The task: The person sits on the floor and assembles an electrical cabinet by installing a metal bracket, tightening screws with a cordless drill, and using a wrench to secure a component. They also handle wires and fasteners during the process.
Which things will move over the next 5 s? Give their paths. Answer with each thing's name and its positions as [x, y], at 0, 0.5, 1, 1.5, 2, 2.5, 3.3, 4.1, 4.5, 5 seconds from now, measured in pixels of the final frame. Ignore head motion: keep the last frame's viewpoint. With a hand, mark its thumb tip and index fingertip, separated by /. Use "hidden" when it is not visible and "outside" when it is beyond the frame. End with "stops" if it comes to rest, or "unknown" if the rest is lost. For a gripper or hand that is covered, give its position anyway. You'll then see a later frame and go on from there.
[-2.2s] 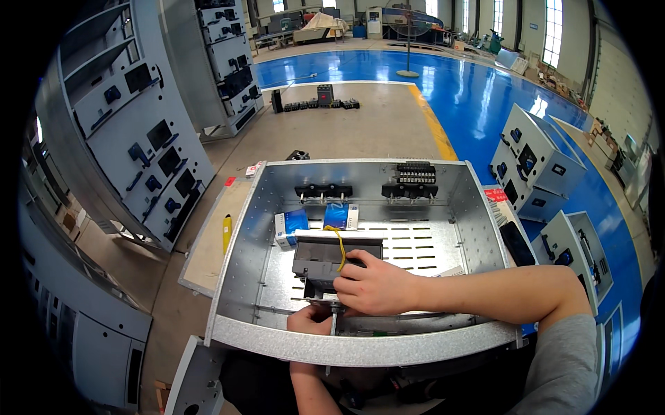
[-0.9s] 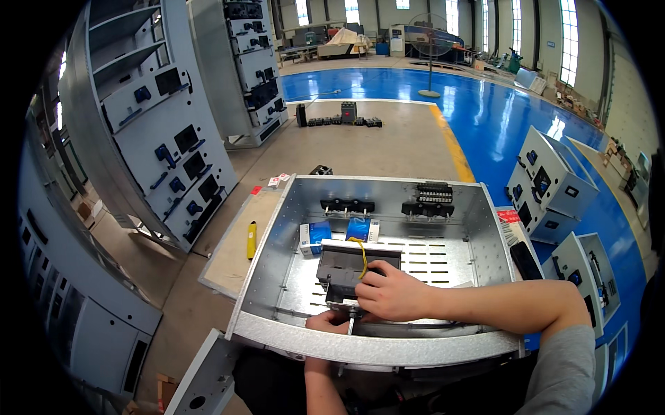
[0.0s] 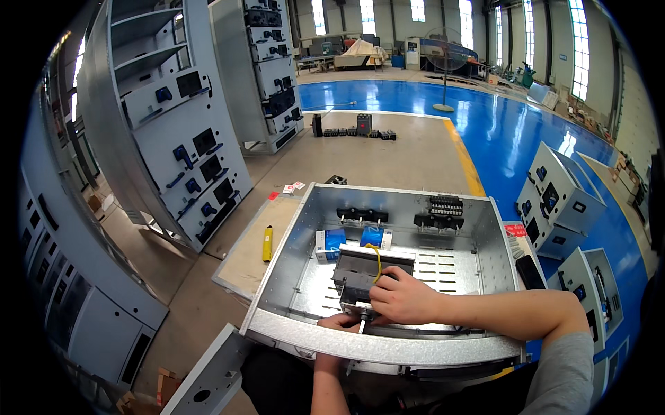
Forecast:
combination wrench with green band: [400, 343] [400, 343] [400, 343] [400, 343] [400, 343] [401, 344] [409, 330] [405, 324] stops
left hand: [364, 323]/[358, 319] [361, 326]/[359, 320] [358, 324]/[360, 325] [365, 325]/[371, 334] [365, 324]/[371, 326] [367, 317]/[374, 322] [370, 315]/[377, 320] [366, 318]/[374, 327] stops
right hand: [379, 321]/[383, 303] [379, 322]/[384, 303] [379, 322]/[383, 305] [381, 319]/[388, 306] [380, 318]/[386, 304] [430, 338]/[431, 333] [426, 339]/[423, 336] [409, 330]/[415, 326] [403, 322]/[415, 328] [406, 317]/[410, 335]

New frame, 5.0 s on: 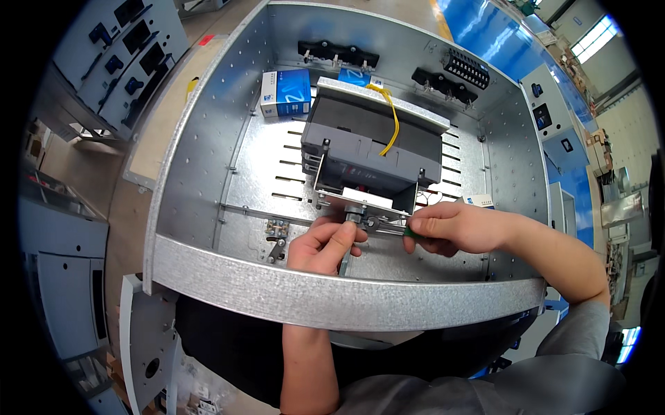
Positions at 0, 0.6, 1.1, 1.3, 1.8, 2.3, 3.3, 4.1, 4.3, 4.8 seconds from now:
combination wrench with green band: [408, 232] [406, 239] [396, 238] [400, 234] [403, 227] [402, 225] [402, 230] [396, 229] stops
right hand: [411, 224]/[415, 252] [409, 246]/[407, 249] [396, 247]/[393, 243] [404, 246]/[400, 233] [410, 243]/[407, 226] [402, 236]/[405, 229] [400, 231]/[405, 255] [394, 229]/[397, 245] [390, 230]/[399, 240] [386, 227]/[405, 250]

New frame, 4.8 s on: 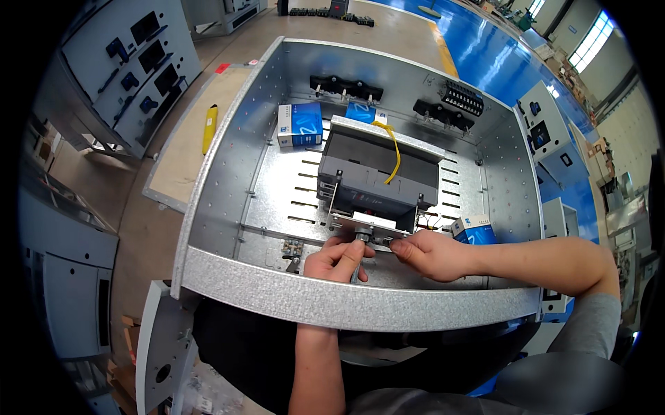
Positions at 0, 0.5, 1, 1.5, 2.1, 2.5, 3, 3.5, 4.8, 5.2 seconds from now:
square metal shaft: [355, 270] [357, 267] [361, 264] [376, 266] [375, 267] [368, 267] stops
combination wrench with green band: [396, 249] [393, 244] [387, 267] [372, 272] [356, 279] [348, 286] [351, 282] [362, 283] [365, 283] [356, 284]
left hand: [361, 243]/[371, 254] [356, 239]/[367, 252] [337, 246]/[340, 239] [328, 243]/[331, 241] [322, 244]/[333, 245] [317, 245]/[327, 241] stops
right hand: [390, 246]/[408, 268] [388, 242]/[409, 268] [389, 270]/[386, 273] [378, 274]/[370, 282] [359, 287]/[352, 291] [352, 295]/[344, 297] [354, 289]/[345, 294] [357, 284]/[349, 295] [369, 296]/[378, 306] [356, 299]/[367, 311]

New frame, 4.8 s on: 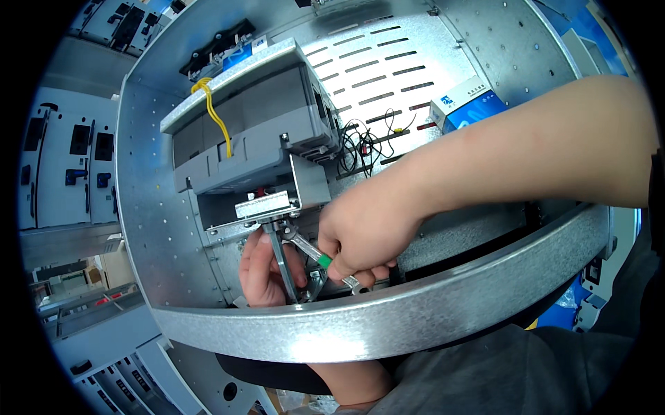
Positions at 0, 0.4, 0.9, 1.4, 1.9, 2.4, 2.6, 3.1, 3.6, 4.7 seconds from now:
combination wrench with green band: [324, 260] [314, 266] [316, 268] [320, 263] [316, 261] [331, 249] [320, 244] [320, 209] [344, 223] [320, 265]
left hand: [259, 237]/[279, 221] [261, 236]/[279, 224] [262, 238]/[281, 222] [266, 237]/[282, 218] [266, 238]/[276, 215] [257, 236]/[269, 217] [235, 237]/[263, 216] [227, 232]/[261, 209] [233, 228]/[267, 209] [232, 224]/[279, 204]
right hand: [332, 278]/[358, 280] [316, 287]/[346, 290] [323, 290]/[345, 287] [328, 285]/[345, 284] [322, 283]/[341, 283] [324, 270]/[359, 274] [326, 261]/[364, 268] [331, 210]/[371, 212] [357, 223]/[387, 223] [336, 290]/[358, 283]

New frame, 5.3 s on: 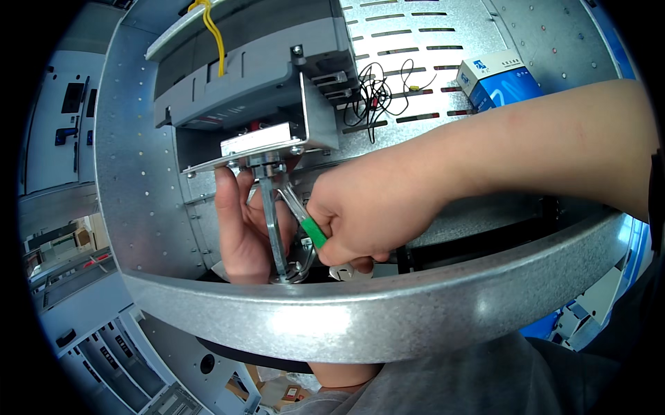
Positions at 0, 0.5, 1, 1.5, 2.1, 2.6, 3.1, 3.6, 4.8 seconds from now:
combination wrench with green band: [314, 232] [315, 219] [326, 207] [341, 151] [336, 214] [322, 226] [313, 222] [325, 205] [324, 226]
left hand: [214, 176]/[274, 155] [206, 178]/[272, 156] [192, 171]/[266, 163] [195, 164]/[269, 162] [201, 170]/[267, 163] [195, 176]/[264, 165] [195, 176]/[266, 163] stops
right hand: [331, 261]/[362, 260] [312, 249]/[341, 266] [334, 240]/[371, 245] [372, 163]/[407, 160] [358, 243]/[391, 228] [332, 261]/[371, 259] [321, 251]/[357, 251] [335, 234]/[383, 240] [343, 255]/[374, 250]

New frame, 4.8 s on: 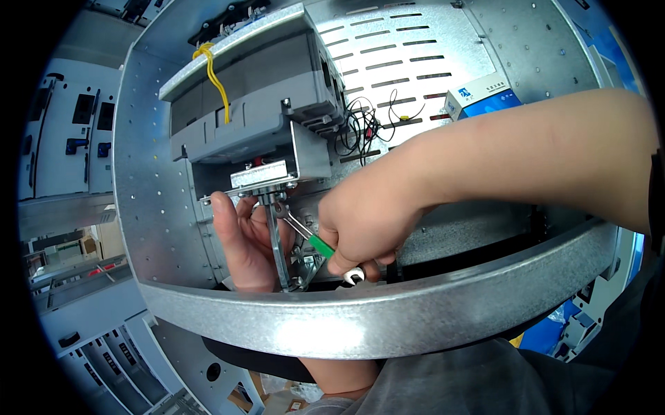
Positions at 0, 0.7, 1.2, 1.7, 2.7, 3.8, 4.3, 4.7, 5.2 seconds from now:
grey circuit breaker with metal bracket and yellow wire: [255, 100] [255, 100] [255, 100] [255, 100] [239, 110] [254, 107] [260, 100] [267, 93] [263, 94]
combination wrench with green band: [321, 246] [311, 244] [315, 247] [315, 243] [324, 182] [351, 160] [355, 165] [358, 151] [362, 152]
left hand: [209, 197]/[273, 186] [211, 194]/[277, 183] [214, 195]/[279, 185] [213, 193]/[280, 185] [213, 190]/[270, 183] [242, 184]/[288, 183] [247, 172]/[286, 179] [255, 170]/[286, 172] [247, 170]/[283, 171]
right hand: [337, 272]/[366, 268] [320, 274]/[348, 276] [317, 275]/[348, 279] [321, 274]/[348, 276] [363, 191]/[382, 184] [365, 165]/[388, 155] [379, 174]/[383, 156] [361, 170]/[376, 155] [366, 164]/[377, 148]

